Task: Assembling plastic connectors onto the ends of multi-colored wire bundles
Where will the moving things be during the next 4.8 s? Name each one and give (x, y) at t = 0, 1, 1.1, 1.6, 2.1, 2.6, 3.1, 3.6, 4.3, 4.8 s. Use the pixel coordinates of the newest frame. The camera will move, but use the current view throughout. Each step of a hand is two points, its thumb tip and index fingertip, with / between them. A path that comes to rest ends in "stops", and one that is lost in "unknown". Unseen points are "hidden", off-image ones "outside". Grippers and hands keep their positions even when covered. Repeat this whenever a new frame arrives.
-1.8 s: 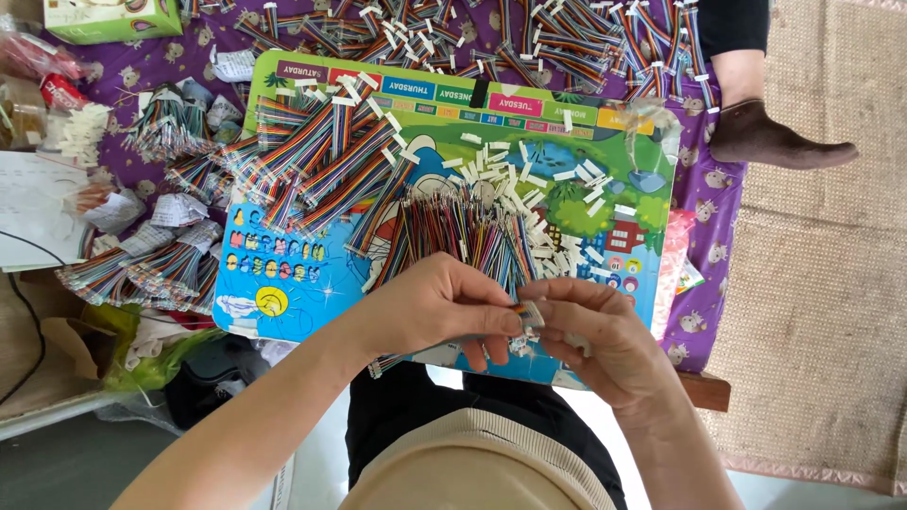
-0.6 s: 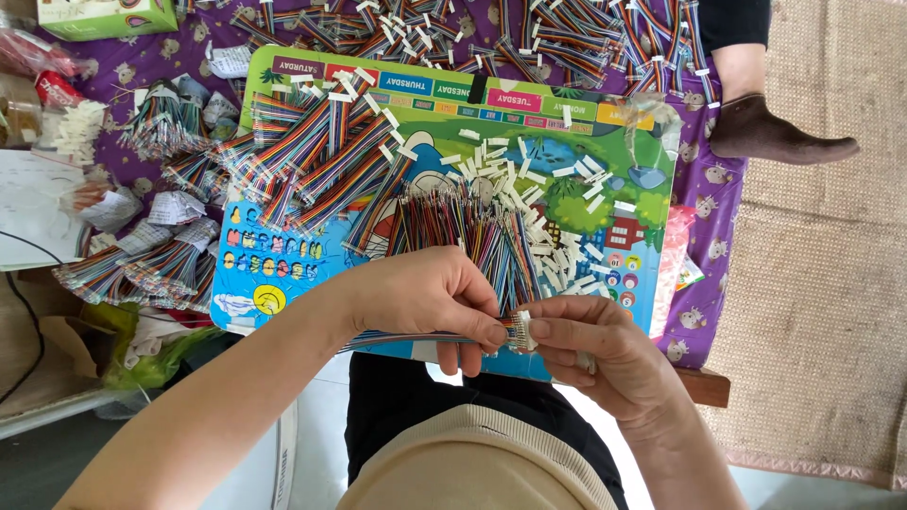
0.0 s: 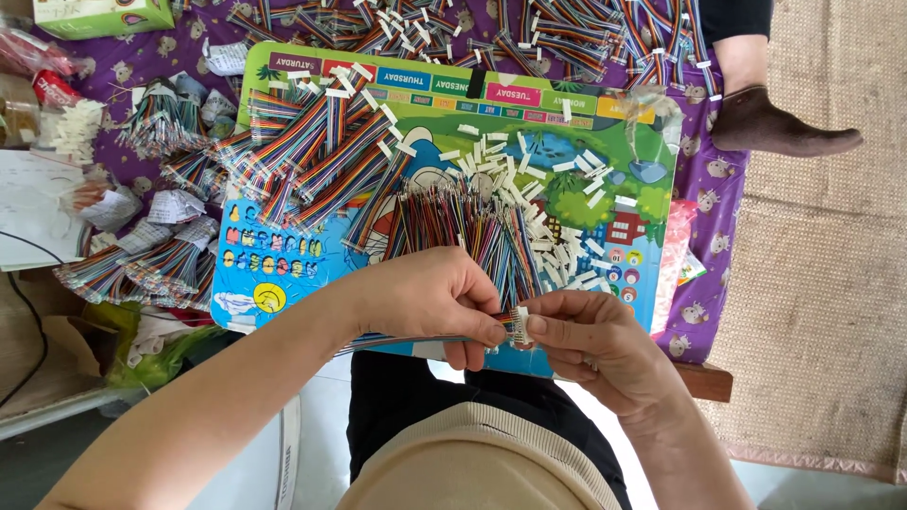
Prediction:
rainbow ribbon cable: (422, 337) (434, 317) (441, 315) (356, 189) (348, 193) stops
white plastic connector: (522, 324) (517, 307) (523, 305) (386, 149) (385, 141) stops
rainbow ribbon cable: hidden hidden hidden hidden (478, 274) (503, 248) (463, 301) (471, 358) (473, 353) (446, 323)
left hand: (508, 343)/(483, 354) (510, 322)/(490, 347) (497, 316)/(477, 345) (406, 211)/(393, 171) (484, 334)/(447, 326) (510, 325)/(526, 317) (498, 229)/(511, 247) (529, 320)/(529, 330) (537, 304)/(541, 314) (503, 284)/(511, 297)
right hand: (534, 328)/(527, 315) (523, 316)/(520, 303) (526, 312)/(524, 304) (561, 271)/(546, 281) (482, 311)/(485, 354) (495, 341)/(498, 361) (506, 336)/(532, 381) (557, 276)/(526, 298) (545, 263)/(537, 291) (545, 293)/(530, 272)

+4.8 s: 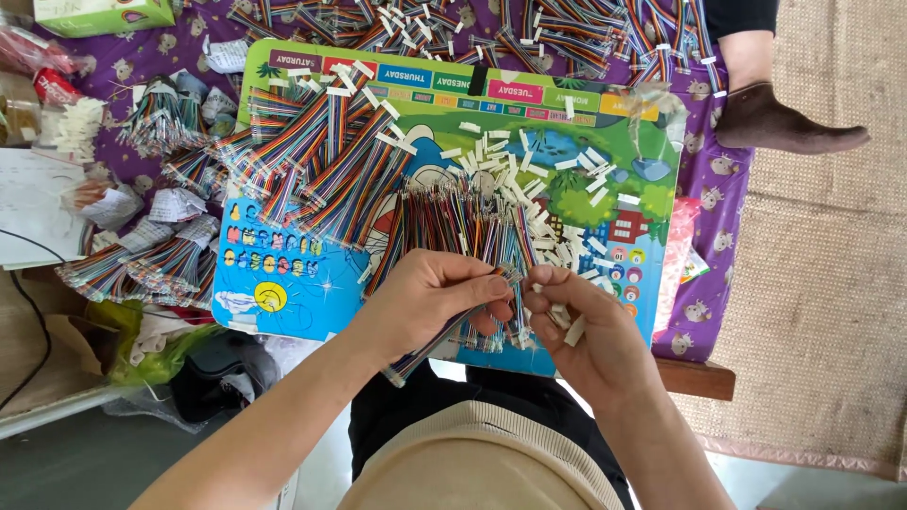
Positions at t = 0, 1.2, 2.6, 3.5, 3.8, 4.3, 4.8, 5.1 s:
rainbow ribbon cable: (446, 326) (423, 350) (422, 343) stops
white plastic connector: (537, 288) (524, 337) stops
handful of white connectors: (570, 326) (582, 369) (583, 375) (566, 338) (567, 343) (565, 337) stops
left hand: (504, 286)/(512, 299) (506, 351)/(495, 370) (505, 354)/(488, 362) (496, 350)/(487, 361) (505, 350)/(492, 360) stops
right hand: (547, 294)/(531, 273) (535, 340)/(520, 324) (529, 338)/(520, 326) (520, 342)/(511, 330) (528, 348)/(519, 338) (526, 346)/(520, 328) stops

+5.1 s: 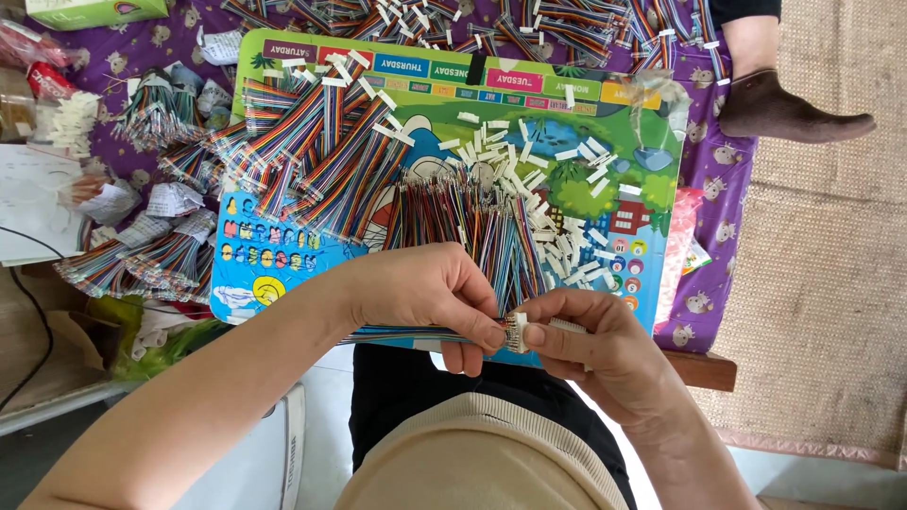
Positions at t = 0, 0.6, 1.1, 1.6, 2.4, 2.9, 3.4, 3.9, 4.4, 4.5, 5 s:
rainbow ribbon cable: (425, 333) (427, 333) (424, 334) (427, 338) (425, 336) (427, 338) (420, 331) (427, 316) (422, 315) (421, 315) (412, 317)
white plastic connector: (519, 331) (522, 336) (520, 341) (523, 343) (518, 339) (517, 320) (504, 333) (512, 310) (509, 313) (508, 314) (502, 313)
handful of white connectors: (567, 327) (583, 366) (585, 371) (586, 372) (570, 336) (567, 332) (555, 336) (557, 322) (558, 318) (556, 317) (545, 320)
left hand: (504, 345)/(488, 354) (505, 343)/(497, 359) (500, 347)/(489, 361) (502, 350)/(494, 366) (505, 345)/(488, 356) (512, 335)/(489, 351) (494, 337)/(469, 365) (496, 319)/(474, 350) (490, 307)/(471, 324) (489, 308)/(467, 325) (486, 305)/(478, 330)
right hand: (530, 336)/(520, 323) (532, 342)/(522, 327) (530, 345)/(519, 333) (533, 348)/(521, 333) (526, 343)/(519, 329) (519, 325)/(519, 319) (501, 337)/(500, 335) (513, 315)/(513, 308) (517, 316)/(516, 308) (513, 318)/(513, 309) (498, 318)/(497, 308)

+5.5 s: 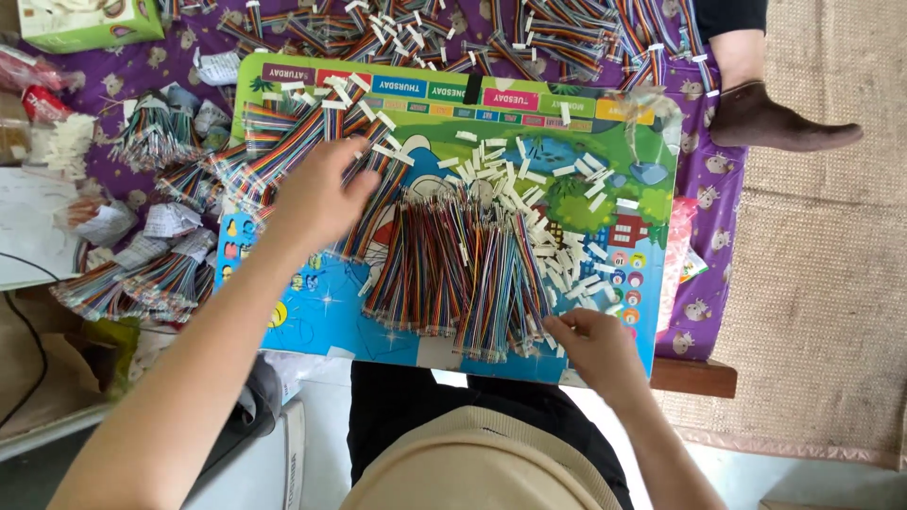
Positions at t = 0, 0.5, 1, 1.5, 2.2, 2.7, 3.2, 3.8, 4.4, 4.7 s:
rainbow ribbon cable: hidden (489, 293) (508, 278) (471, 314) (475, 371) (447, 356) (442, 385) (435, 388) (425, 382) (429, 371)
white plastic connector: hidden hidden hidden hidden hidden (538, 307) (500, 336) (519, 344) (525, 357) (526, 359)
handful of white connectors: hidden hidden hidden hidden (574, 355) (558, 337) hidden hidden hidden hidden
left hand: (372, 179)/(365, 148) (476, 348)/(454, 374) (519, 356)/(540, 341) (472, 243)/(492, 241) (529, 327)/(540, 338) (504, 313)/(509, 320) (501, 366)/(507, 380) (503, 385)/(499, 401) (499, 379)/(492, 397) (502, 374)/(489, 393)
right hand: (551, 321)/(554, 338) (502, 340)/(506, 369) (510, 361)/(539, 393) (491, 397)/(510, 432) (555, 284)/(575, 359) (547, 306)/(522, 277) (508, 344)/(500, 329) (534, 335)/(541, 338) (532, 366)/(513, 347) (534, 368)/(517, 346)

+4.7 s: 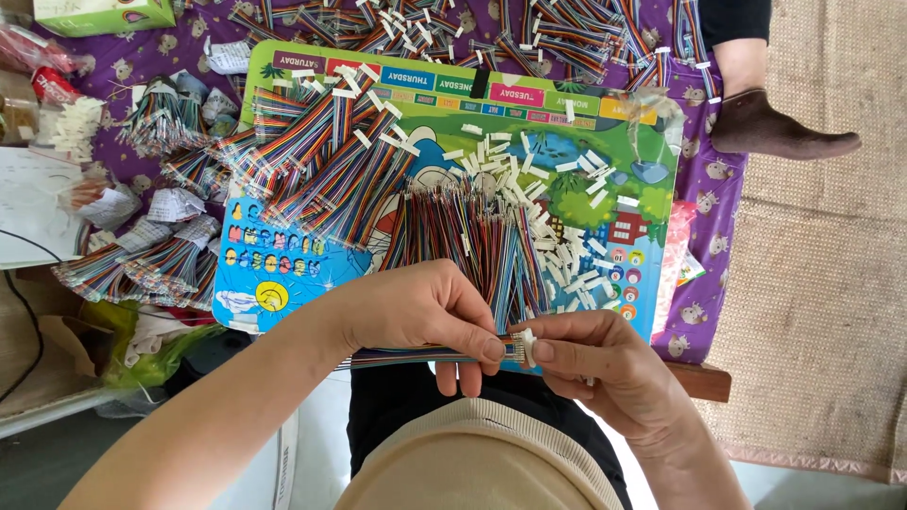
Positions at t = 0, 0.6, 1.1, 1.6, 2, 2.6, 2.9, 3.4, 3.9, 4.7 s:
white plastic connector: (527, 347) (525, 346) (528, 325) (534, 343) (535, 352) (531, 352) (529, 356) (527, 354) (523, 345) (513, 341)
handful of white connectors: hidden hidden (570, 374) (573, 382) (585, 390) (589, 393) (589, 393) (591, 395) (581, 356) (568, 355)
right hand: (535, 356)/(519, 335) (534, 355)/(523, 343) (535, 335)/(526, 327) (542, 346)/(534, 340) (546, 357)/(526, 337) (543, 363)/(535, 341) (541, 364)/(531, 348) (536, 365)/(532, 351) (527, 353)/(523, 344) (511, 353)/(516, 346)

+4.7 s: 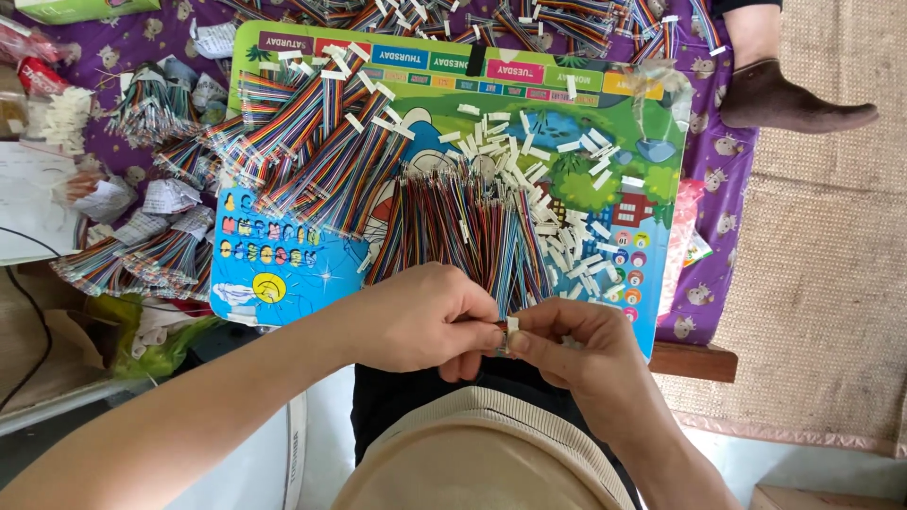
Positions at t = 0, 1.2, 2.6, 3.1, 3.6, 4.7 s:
rainbow ribbon cable: (425, 337) (436, 308) (328, 164) stops
white plastic connector: (512, 331) (517, 310) (381, 122) stops
rainbow ribbon cable: hidden hidden (518, 266) (488, 263) (470, 341) (444, 325)
handful of white connectors: (570, 343) (571, 365) hidden hidden hidden (558, 303)
left hand: (503, 340)/(472, 374) (505, 328)/(493, 298) (502, 320)/(508, 315) (509, 266)/(529, 273) (538, 292)/(494, 326) (499, 276)/(504, 279)
right hand: (510, 342)/(515, 335) (519, 316)/(524, 314) (531, 312)/(528, 325) (515, 342)/(521, 363) (533, 258)/(519, 271) (555, 272)/(529, 228)

